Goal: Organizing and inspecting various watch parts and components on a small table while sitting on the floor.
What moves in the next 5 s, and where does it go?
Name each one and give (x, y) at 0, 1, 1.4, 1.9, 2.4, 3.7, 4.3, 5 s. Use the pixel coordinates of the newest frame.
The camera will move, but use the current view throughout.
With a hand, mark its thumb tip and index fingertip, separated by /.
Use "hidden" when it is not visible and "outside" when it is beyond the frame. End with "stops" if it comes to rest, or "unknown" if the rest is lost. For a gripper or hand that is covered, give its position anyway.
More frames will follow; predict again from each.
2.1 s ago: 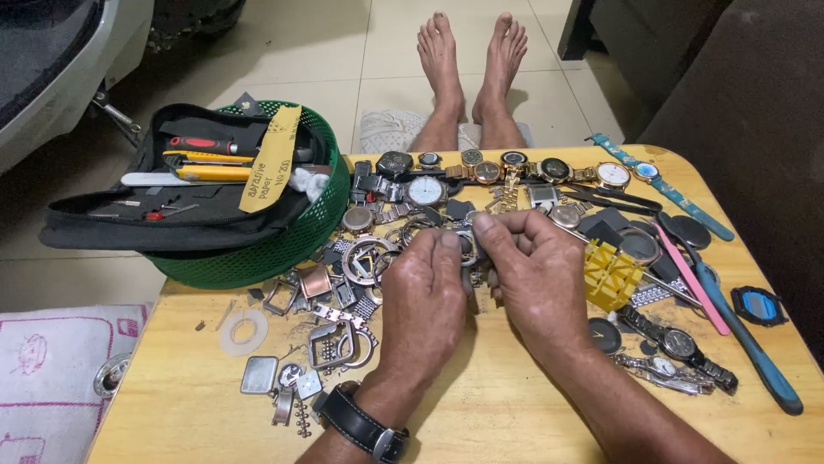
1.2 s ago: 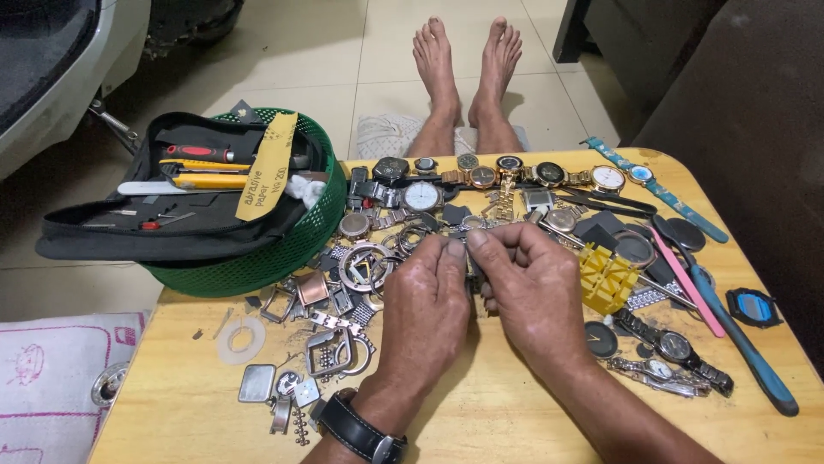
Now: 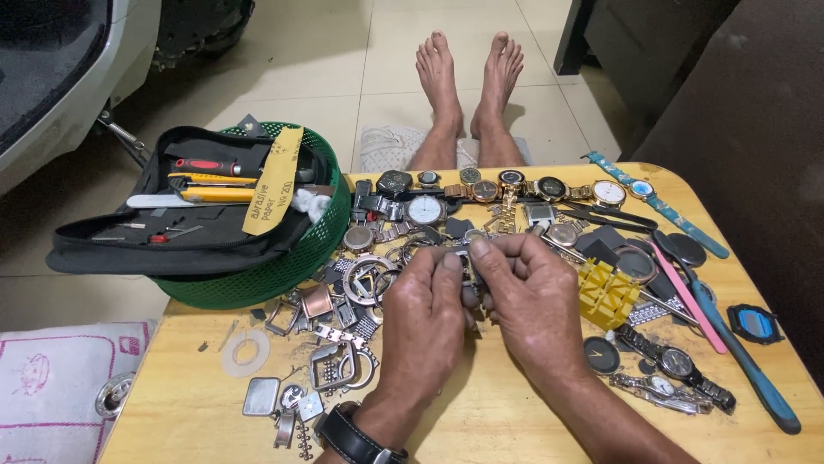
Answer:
left hand: (458, 267)/(471, 267) (461, 267)/(473, 265) (452, 264)/(470, 267) (438, 256)/(459, 258) (450, 264)/(468, 264) (443, 260)/(460, 257) (459, 270)/(469, 269) (449, 261)/(470, 262)
right hand: (478, 256)/(479, 259) (477, 251)/(476, 257) (477, 238)/(478, 251) (475, 249)/(476, 254) (476, 246)/(479, 242) (476, 258)/(479, 244) (484, 257)/(488, 239) (486, 249)/(484, 245)

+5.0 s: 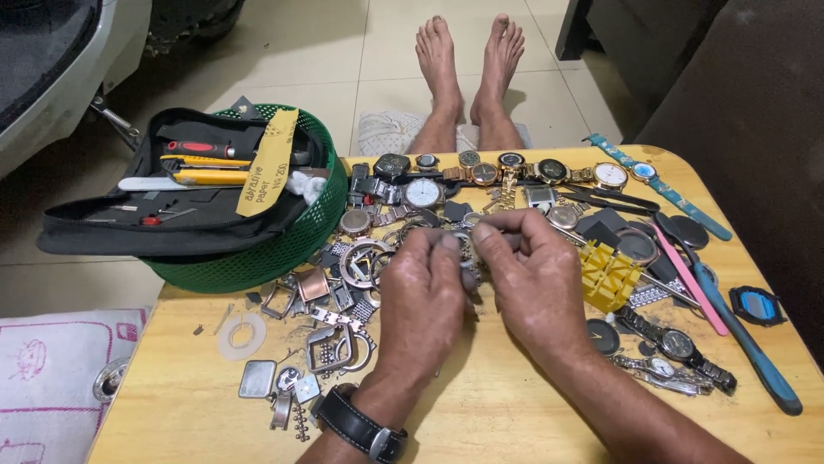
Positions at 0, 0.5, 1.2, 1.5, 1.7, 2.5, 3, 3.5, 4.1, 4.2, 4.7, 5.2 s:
left hand: (445, 243)/(467, 244) (448, 243)/(467, 244) (436, 242)/(455, 241) (440, 243)/(459, 243) (439, 242)/(458, 241) (448, 248)/(467, 250) (454, 254)/(472, 256) (465, 257)/(471, 266) (456, 251)/(464, 249) (464, 260)/(474, 266) (450, 250)/(467, 252) (444, 247)/(463, 246)
right hand: (483, 231)/(482, 227) (483, 233)/(482, 227) (474, 241)/(475, 233) (479, 237)/(480, 229) (475, 240)/(476, 232) (478, 235)/(481, 228) (482, 232)/(487, 227) (481, 240)/(483, 225) (476, 248)/(478, 236) (479, 243)/(481, 229) (482, 231)/(484, 226) (484, 233)/(485, 227)

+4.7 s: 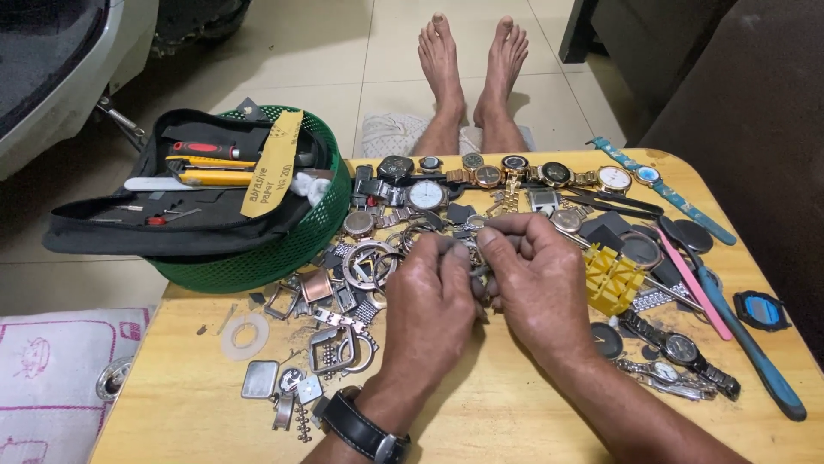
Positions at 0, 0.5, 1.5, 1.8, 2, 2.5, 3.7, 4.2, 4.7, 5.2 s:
left hand: (455, 253)/(471, 255) (449, 249)/(468, 249) (468, 255)/(475, 244) (463, 260)/(475, 252) (465, 262)/(478, 251) (481, 264)/(485, 256) (465, 259)/(475, 253) (470, 259)/(479, 258) (473, 263)/(481, 263) (461, 259)/(471, 257)
right hand: (487, 234)/(489, 228) (489, 236)/(489, 230) (501, 231)/(507, 223) (491, 236)/(494, 230) (488, 236)/(490, 231) (499, 238)/(504, 224) (487, 249)/(490, 233) stops

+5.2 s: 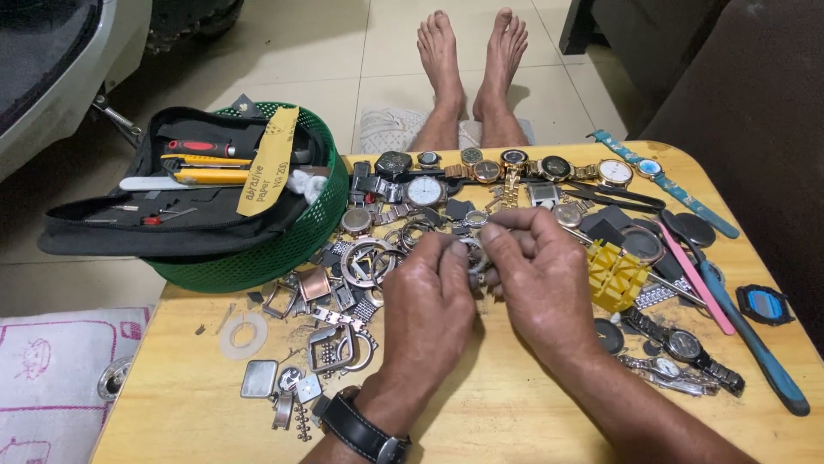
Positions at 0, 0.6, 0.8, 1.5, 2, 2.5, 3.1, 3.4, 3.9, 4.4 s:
left hand: (461, 255)/(471, 253) (454, 252)/(473, 253) (461, 254)/(475, 251) (455, 250)/(471, 249) (453, 252)/(468, 251) (460, 253)/(476, 254) (469, 260)/(458, 228) (469, 259)/(456, 225) (474, 262)/(459, 230) (467, 258)/(454, 224)

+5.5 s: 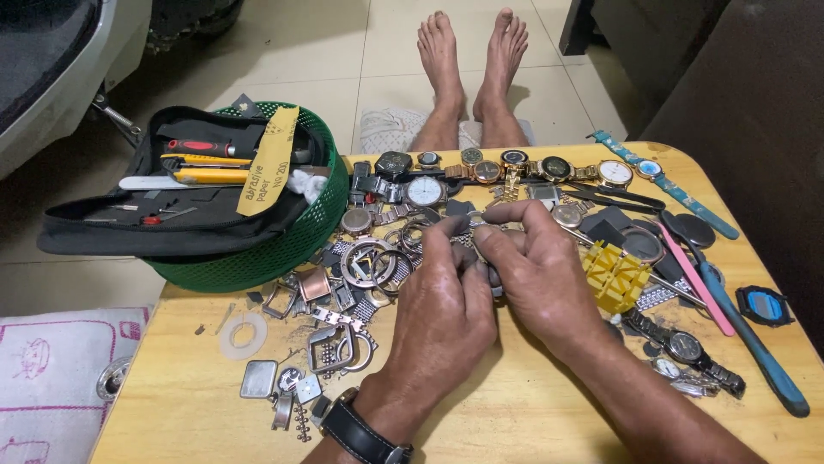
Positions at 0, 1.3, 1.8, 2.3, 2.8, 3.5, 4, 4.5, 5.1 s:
left hand: (475, 270)/(463, 221) (463, 256)/(466, 240) (460, 253)/(462, 243) (475, 264)/(479, 257) (457, 257)/(470, 246) (461, 265)/(472, 252) (454, 257)/(465, 238) (457, 254)/(466, 238) (447, 244)/(458, 243)
right hand: (484, 238)/(485, 217) (488, 233)/(493, 213) (485, 247)/(493, 212) (485, 233)/(491, 213) (498, 229)/(503, 206) (492, 226)/(499, 207) (488, 239)/(495, 212) (488, 228)/(496, 215) (483, 240)/(490, 219)

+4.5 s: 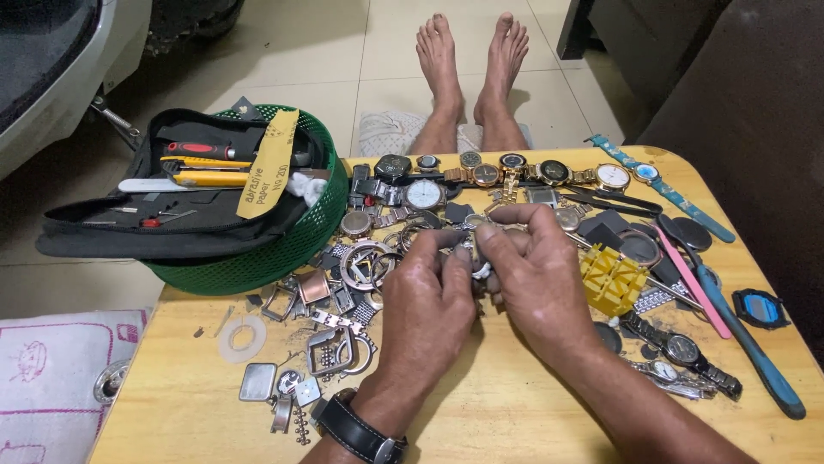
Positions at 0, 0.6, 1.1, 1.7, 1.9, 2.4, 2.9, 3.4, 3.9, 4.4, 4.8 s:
left hand: (456, 257)/(465, 241) (446, 246)/(457, 246) (445, 249)/(460, 246) (445, 252)/(459, 237) (453, 256)/(468, 244) (438, 249)/(452, 242) (446, 252)/(458, 236) (448, 256)/(454, 235) (437, 246)/(453, 239) (453, 251)/(463, 237) (443, 251)/(457, 245)
right hand: (487, 231)/(495, 218) (482, 242)/(489, 222) (483, 238)/(492, 217) (481, 240)/(493, 214) (492, 231)/(501, 212) (482, 241)/(490, 213) (488, 234)/(497, 213) (490, 231)/(501, 213) (471, 248)/(485, 222) (487, 226)/(495, 212) (483, 236)/(494, 218)

